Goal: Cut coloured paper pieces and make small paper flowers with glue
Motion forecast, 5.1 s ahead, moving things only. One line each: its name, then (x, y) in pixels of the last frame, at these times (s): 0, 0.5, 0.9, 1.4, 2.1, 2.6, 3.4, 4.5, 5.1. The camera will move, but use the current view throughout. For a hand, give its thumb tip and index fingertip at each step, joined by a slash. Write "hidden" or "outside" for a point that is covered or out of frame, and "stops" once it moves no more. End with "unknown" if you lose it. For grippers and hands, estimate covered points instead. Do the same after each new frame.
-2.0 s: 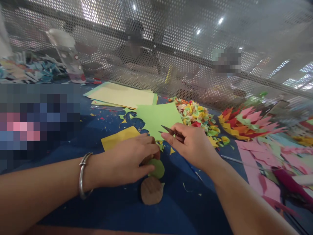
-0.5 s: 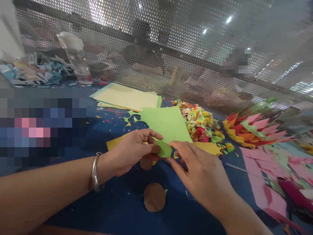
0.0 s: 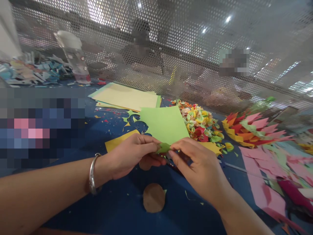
small round green paper cutout: (163, 148) (164, 149) (163, 148) (164, 147) (164, 151) (168, 150) (164, 156) (161, 147) (166, 148)
left hand: (166, 147)/(164, 155) (173, 155)/(170, 155) (171, 151)/(167, 156) (170, 147)/(163, 153) (167, 157)/(166, 151) (161, 154)/(162, 149) (170, 164)/(161, 162) (166, 145)/(158, 145) (173, 155)/(168, 155)
right hand: (173, 152)/(170, 156) (169, 156)/(174, 158) (167, 155)/(173, 156) (167, 152)/(171, 149) (167, 157)/(171, 160) (171, 157)/(177, 160) (173, 161)/(175, 162) (168, 154)/(162, 155) (172, 150)/(173, 154)

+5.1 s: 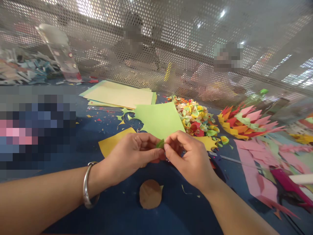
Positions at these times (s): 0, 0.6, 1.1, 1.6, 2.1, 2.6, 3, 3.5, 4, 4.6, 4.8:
small round green paper cutout: (160, 144) (160, 145) (159, 150) (159, 151) (159, 152) (157, 166) stops
small round yellow paper cutout: (149, 157) (149, 157) (149, 157) (149, 157) (149, 157) (149, 157) (149, 157) (150, 154) (155, 147) stops
left hand: (167, 150)/(163, 151) (162, 153)/(162, 156) (157, 157)/(158, 160) (165, 159)/(156, 165) (166, 159)/(156, 166) (148, 145)/(149, 147) (143, 155)/(147, 152) (146, 145)/(146, 149) (156, 142)/(153, 138) (162, 147)/(158, 142) (161, 150)/(158, 141)
right hand: (166, 146)/(167, 150) (164, 147)/(165, 146) (162, 150)/(165, 153) (163, 151)/(166, 155) (161, 155)/(165, 156) (166, 159)/(166, 162) (167, 162)/(166, 167) (166, 163)/(166, 169) (163, 154)/(157, 150) (162, 149)/(164, 154) (163, 150)/(164, 155)

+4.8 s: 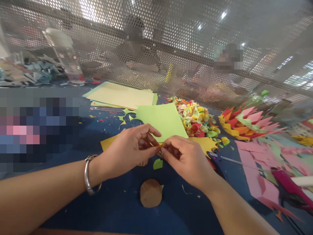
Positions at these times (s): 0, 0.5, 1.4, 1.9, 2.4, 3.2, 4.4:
small dark scissors: hidden hidden hidden hidden hidden (166, 157) (167, 138)
small round yellow paper cutout: (157, 146) (158, 144) (158, 146) (157, 150) (160, 149) (150, 135) (155, 140)
left hand: (162, 149)/(159, 141) (159, 144)/(157, 141) (157, 152)/(157, 140) (157, 155)/(153, 142) (156, 152)/(152, 138) (153, 134)/(150, 136) (161, 141)/(157, 143)
right hand: (164, 149)/(165, 154) (161, 148)/(164, 152) (160, 153)/(165, 157) (163, 159)/(168, 160) (165, 158)/(169, 159) (173, 162)/(174, 165) (167, 141)/(171, 145)

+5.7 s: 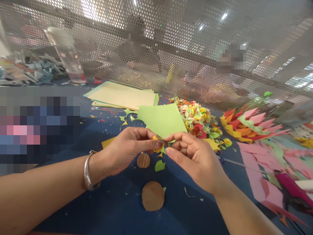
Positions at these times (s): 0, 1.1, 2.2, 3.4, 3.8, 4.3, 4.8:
small dark scissors: (169, 144) (169, 144) (172, 153) hidden hidden hidden hidden
small round yellow paper cutout: (158, 142) (158, 144) (156, 143) (160, 148) (163, 149) (159, 145) (160, 145)
left hand: (164, 144)/(159, 146) (165, 144)/(161, 151) (160, 137)/(153, 137) (163, 145)/(158, 142) (168, 155)/(161, 153) (163, 145)/(155, 147) (166, 147)/(160, 146)
right hand: (165, 148)/(164, 144) (167, 149)/(166, 144) (172, 155)/(174, 155) (167, 152)/(162, 154) (167, 150)/(167, 156) (167, 153)/(162, 152) (167, 152)/(164, 157)

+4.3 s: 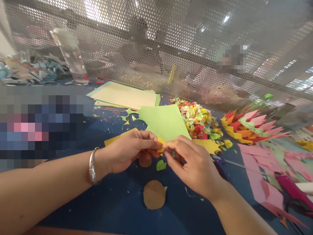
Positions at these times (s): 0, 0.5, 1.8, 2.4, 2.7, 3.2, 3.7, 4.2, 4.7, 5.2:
small round green paper cutout: (161, 166) (161, 166) (161, 166) (161, 166) (161, 166) (162, 166) (163, 155) (166, 155) (161, 152) (160, 151)
small round yellow paper cutout: (161, 145) (162, 144) (166, 145) (165, 144) (167, 145) (169, 142) (166, 146) (170, 146) (166, 145) (163, 147)
left hand: (165, 144)/(157, 147) (168, 146)/(162, 146) (168, 147)/(165, 148) (164, 145)/(163, 147) (164, 144)/(165, 147) (164, 166)/(163, 156) (154, 157)/(161, 158) (169, 152)/(167, 152) (165, 147)/(160, 140) (162, 154)/(163, 146)
right hand: (169, 152)/(164, 152) (169, 151)/(166, 156) (170, 147)/(170, 149) (168, 147)/(169, 152) (167, 148)/(169, 153) (170, 146)/(173, 150) (169, 152)/(171, 156) (169, 153)/(172, 156) (169, 149)/(170, 154) (168, 150)/(168, 156)

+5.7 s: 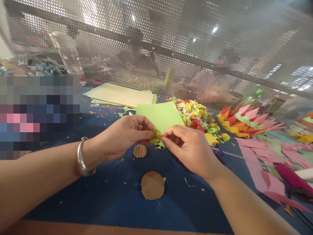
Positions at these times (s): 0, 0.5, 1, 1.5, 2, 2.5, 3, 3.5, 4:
left hand: (159, 133)/(153, 132) (161, 135)/(156, 133) (159, 138)/(157, 128) (159, 139)/(158, 122) (159, 136)/(155, 123) (162, 137)/(153, 127) (161, 136)/(151, 129) (160, 139)/(154, 127) (159, 140)/(156, 132)

